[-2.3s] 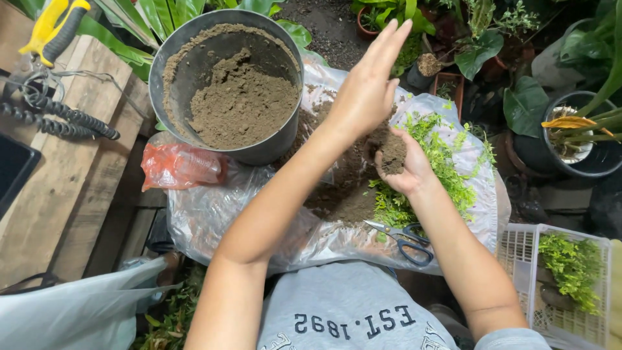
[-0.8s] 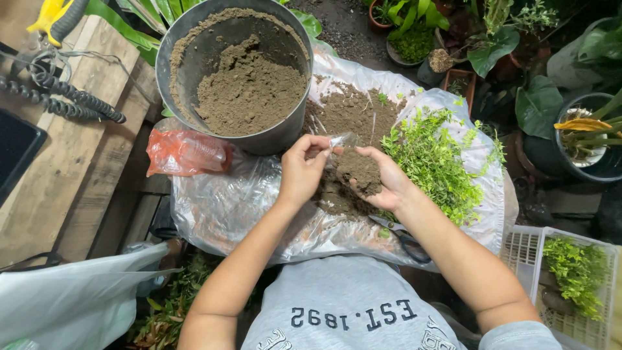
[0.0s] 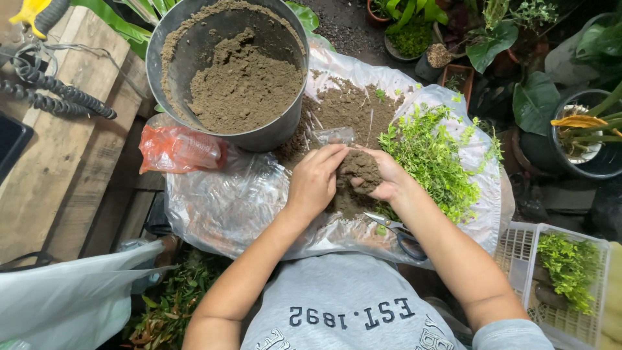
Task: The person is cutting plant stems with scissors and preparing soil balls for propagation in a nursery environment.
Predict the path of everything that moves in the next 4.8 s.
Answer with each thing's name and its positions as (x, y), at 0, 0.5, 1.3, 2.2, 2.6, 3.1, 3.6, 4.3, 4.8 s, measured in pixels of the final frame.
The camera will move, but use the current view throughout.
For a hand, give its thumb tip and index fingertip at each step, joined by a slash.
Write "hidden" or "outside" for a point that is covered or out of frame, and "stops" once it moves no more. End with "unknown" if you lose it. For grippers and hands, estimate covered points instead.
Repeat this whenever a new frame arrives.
small clear plastic bag: (334, 139) (330, 143) (323, 150) (320, 146) (322, 143) hidden hidden hidden hidden
left hand: (332, 169)/(345, 149) (325, 164)/(330, 144) (315, 148)/(323, 132) (304, 147)/(311, 136) (305, 143)/(314, 127) (306, 146)/(310, 145) (307, 148)/(312, 140) (296, 135)/(305, 128) (297, 132)/(307, 124)
right hand: (357, 146)/(340, 147) (359, 129)/(342, 132) (340, 165)/(325, 155) (368, 96)/(370, 92) (348, 137)/(333, 131) (340, 144)/(330, 139) (245, 97)/(244, 88) (229, 130)/(226, 101) (239, 139)/(234, 115)

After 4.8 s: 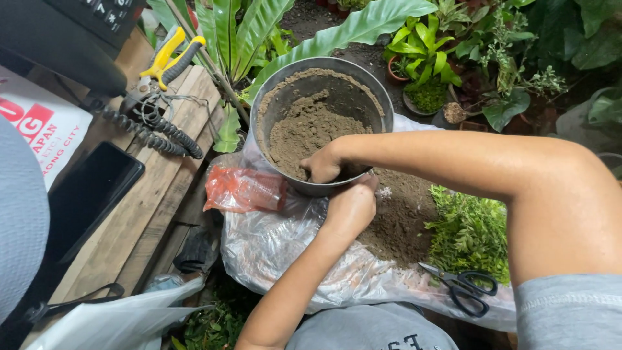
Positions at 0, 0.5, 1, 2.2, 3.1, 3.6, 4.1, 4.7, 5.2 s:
small clear plastic bag: hidden hidden (406, 198) (390, 204) (391, 199) stops
left hand: (368, 189)/(374, 182) (384, 197)/(389, 183) (401, 197)/(406, 179) (386, 202)/(395, 184) (382, 201)/(391, 185) (391, 198)/(390, 192) (400, 200)/(388, 191) (382, 196)/(389, 192) (380, 198)/(393, 184)
right hand: (310, 190)/(301, 167) (351, 114)/(344, 114) (432, 180)/(416, 182) (405, 220)/(396, 206) (395, 138)/(379, 137) (305, 169)/(303, 135) (305, 185)/(298, 165) (309, 141)/(298, 145) (423, 152)/(408, 157)

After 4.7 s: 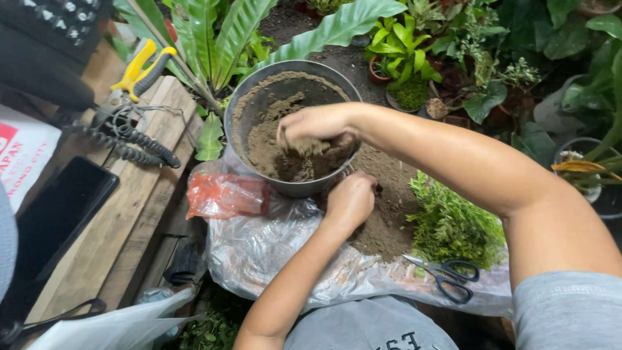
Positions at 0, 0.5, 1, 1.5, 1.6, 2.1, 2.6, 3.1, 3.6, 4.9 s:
small clear plastic bag: (379, 192) (380, 192) (379, 190) (377, 190) (377, 190) (366, 193) (369, 194) (361, 192) (357, 192) (381, 185)
left hand: (367, 191)/(374, 186) (366, 193)/(378, 178) (366, 197)/(375, 179) (364, 191)/(368, 175) (363, 191)/(367, 176) (358, 190)/(364, 173) (360, 194)/(362, 175) (358, 189)/(357, 173) (355, 190)/(357, 175) (369, 178)/(379, 164)
right hand: (291, 143)/(281, 147) (402, 145)/(389, 151) (399, 175)/(383, 181) (386, 172)/(377, 171) (388, 176)/(375, 172) (379, 198)/(370, 192) (378, 186)/(371, 181) (373, 199)/(370, 195) (368, 201)/(365, 197) (403, 194)/(399, 189)

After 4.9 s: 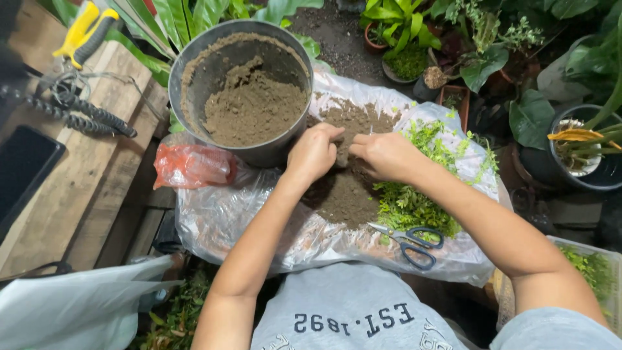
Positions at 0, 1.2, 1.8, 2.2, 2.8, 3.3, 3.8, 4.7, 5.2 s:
small clear plastic bag: (342, 152) (358, 138) (357, 140) (355, 140) (350, 146) (365, 145) (357, 143) stops
left hand: (329, 145)/(340, 130) (333, 118)/(368, 122) (332, 121)/(363, 122) (330, 122)/(359, 119) (320, 129)/(353, 124) (347, 139)/(377, 142) (337, 129)/(361, 128) (336, 129)/(358, 129) (329, 123)/(359, 126)
right hand: (363, 161)/(360, 155) (371, 126)/(375, 125) (366, 134)/(375, 134) (371, 136)/(375, 133) (353, 154)/(352, 142) (383, 145)/(376, 133) (377, 132)/(378, 127) (368, 136)/(372, 133) (374, 135)/(374, 135)

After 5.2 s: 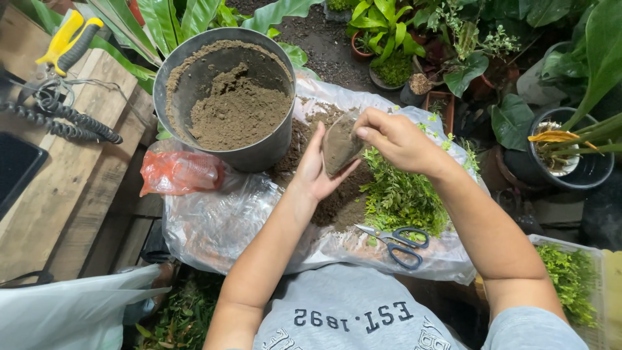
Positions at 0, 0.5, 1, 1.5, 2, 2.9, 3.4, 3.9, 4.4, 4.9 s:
small clear plastic bag: (341, 144) (339, 149) (336, 150) (346, 144) (345, 148) (347, 160) (335, 134) (315, 147) (317, 147) (320, 145)
left hand: (318, 124)/(347, 126) (312, 125)/(337, 125) (312, 125)/(338, 128) (320, 123)/(351, 122) (304, 126)/(343, 119) (337, 134)/(367, 137) (355, 156)/(336, 118) (318, 147)/(307, 121) (321, 143)/(309, 118) (323, 144)/(309, 113)
right hand: (360, 134)/(361, 135) (350, 147)/(347, 126) (343, 159)/(345, 151) (362, 138)/(365, 134) (360, 136)/(354, 126) (364, 166)/(355, 154) (378, 118)/(375, 110) (349, 157)/(347, 144) (351, 153)/(353, 148) (354, 159)/(353, 148)

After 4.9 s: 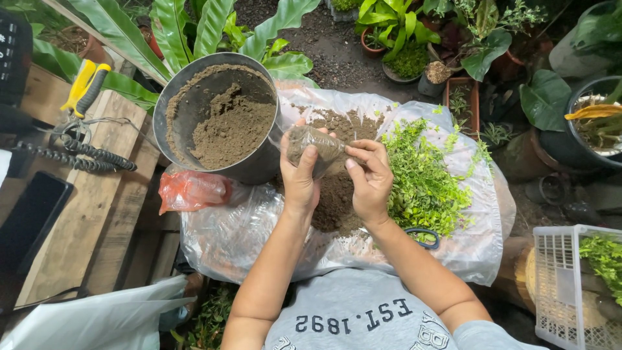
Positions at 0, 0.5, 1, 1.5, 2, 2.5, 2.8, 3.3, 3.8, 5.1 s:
small clear plastic bag: (314, 150) (311, 147) (308, 147) (308, 146) (303, 144) (298, 143) (296, 140) (320, 143) (318, 157) (320, 156)
left hand: (313, 148)/(301, 120) (316, 151)/(298, 118) (323, 149)/(294, 122) (315, 161)/(308, 121) (315, 148)/(297, 121) (312, 147)/(291, 122) (315, 146)/(292, 119) (342, 160)/(313, 115) (319, 179)/(299, 138) (307, 177)/(310, 150)
right hand: (350, 160)/(347, 150) (339, 171)/(340, 150) (334, 167)/(331, 146) (336, 156)/(318, 157) (344, 159)/(350, 150) (333, 169)/(338, 154) (329, 178)/(332, 156) (340, 163)/(338, 139) (340, 170)/(329, 145) (344, 146)/(328, 132)

